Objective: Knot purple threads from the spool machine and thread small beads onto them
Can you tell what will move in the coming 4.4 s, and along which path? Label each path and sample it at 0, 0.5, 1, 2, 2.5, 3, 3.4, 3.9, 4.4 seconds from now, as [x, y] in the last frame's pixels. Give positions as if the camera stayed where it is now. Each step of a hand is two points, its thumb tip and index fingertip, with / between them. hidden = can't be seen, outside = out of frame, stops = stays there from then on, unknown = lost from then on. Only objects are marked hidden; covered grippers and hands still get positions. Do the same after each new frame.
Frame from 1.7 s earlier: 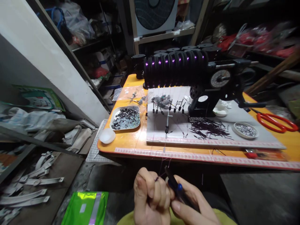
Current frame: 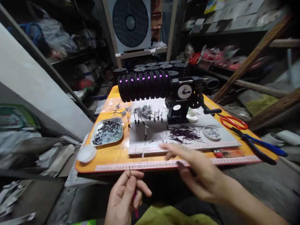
thin purple thread: [136, 167] [123, 171] [120, 170] [140, 143] [122, 160] [130, 151] [135, 145] [145, 169] [133, 159]
left hand: [137, 174]/[142, 177] [116, 176]/[120, 186] [110, 171]/[114, 178] [134, 140]/[137, 149] [108, 169]/[120, 174] [137, 167]/[140, 163] [112, 133]/[128, 161] [135, 169]/[145, 173] [125, 174]/[138, 182]
right hand: [183, 165]/[167, 146] [139, 156]/[138, 159] [138, 165]/[120, 159] [144, 143]/[130, 123] [147, 151]/[128, 131] [131, 164]/[124, 125] [144, 139]/[136, 141] [146, 158]/[139, 143] [146, 155]/[139, 125]

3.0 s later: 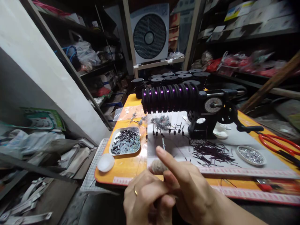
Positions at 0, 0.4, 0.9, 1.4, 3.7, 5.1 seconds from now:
red-handled scissors: [278, 143] [278, 143] [278, 143] [278, 143] outside hidden
thin purple thread: [162, 175] [167, 167] [180, 200] [165, 184] [175, 205] [162, 191]
left hand: [173, 197]/[175, 192] [143, 151]/[159, 186] [169, 198]/[176, 203] [157, 202]/[170, 214] [173, 212]/[173, 222] [163, 201]/[164, 209]
right hand: [165, 191]/[161, 147] [177, 161]/[167, 162] [181, 185]/[171, 165] [180, 182]/[172, 145] outside/[203, 222] unknown

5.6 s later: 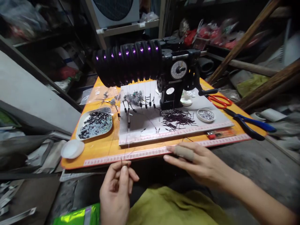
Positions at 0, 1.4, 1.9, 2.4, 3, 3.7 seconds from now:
thin purple thread: [128, 155] hidden hidden [129, 181] [138, 186] [139, 189]
left hand: [127, 165]/[128, 165] [101, 144]/[106, 142] [97, 131]/[103, 133] [101, 140]/[106, 141] [134, 181]/[133, 181] [136, 184]/[133, 178]
right hand: [189, 158]/[172, 157] [136, 187]/[122, 190] unknown

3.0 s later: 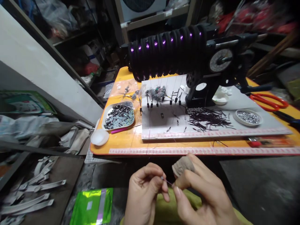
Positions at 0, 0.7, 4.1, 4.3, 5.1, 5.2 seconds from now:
thin purple thread: [169, 183] [169, 186] hidden [186, 155] [187, 162] [187, 161]
thin dark tube sleeve: hidden hidden [203, 132] [207, 146] [197, 177] [197, 177]
right hand: [177, 181]/[181, 199] [178, 181]/[181, 200] [218, 136]/[214, 134] [222, 148]/[219, 147] [199, 176]/[200, 177] [201, 175]/[200, 177]

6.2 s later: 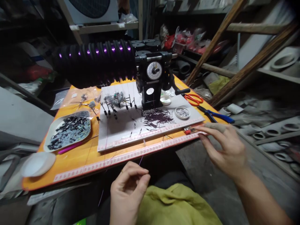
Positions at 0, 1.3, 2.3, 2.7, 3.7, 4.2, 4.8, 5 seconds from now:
orange lighter with red button: [192, 129] [170, 183] [164, 187] [162, 188] [192, 132] stops
thin purple thread: [141, 161] [144, 165] [142, 164] [143, 166] [149, 167] [137, 169] [133, 169] [134, 168]
left hand: [151, 174]/[150, 177] [151, 180]/[145, 183] [146, 190]/[148, 196] [145, 188]/[147, 194] [152, 179]/[141, 183] [169, 221]/[134, 163] [146, 187]/[149, 190] [147, 185]/[148, 192]
right hand: [197, 140]/[193, 133] [174, 165]/[163, 190] [165, 166]/[164, 202] [160, 168]/[160, 200] [175, 165]/[169, 159] [154, 192]/[152, 194] [150, 186]/[150, 187] [157, 177]/[157, 175]

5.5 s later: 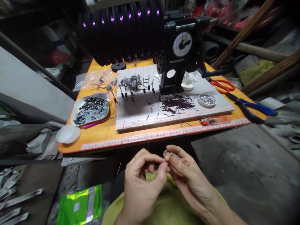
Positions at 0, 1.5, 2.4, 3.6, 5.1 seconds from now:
thin purple thread: [149, 145] [146, 147] [142, 151] [145, 152] [142, 153]
left hand: [163, 163]/[166, 166] [158, 170]/[160, 175] [158, 172]/[165, 170] [157, 172]/[163, 177] [155, 173]/[162, 173]
right hand: [170, 158]/[169, 150] [165, 164]/[164, 154] [167, 163]/[167, 148] [164, 168]/[168, 154] [169, 168]/[166, 154]

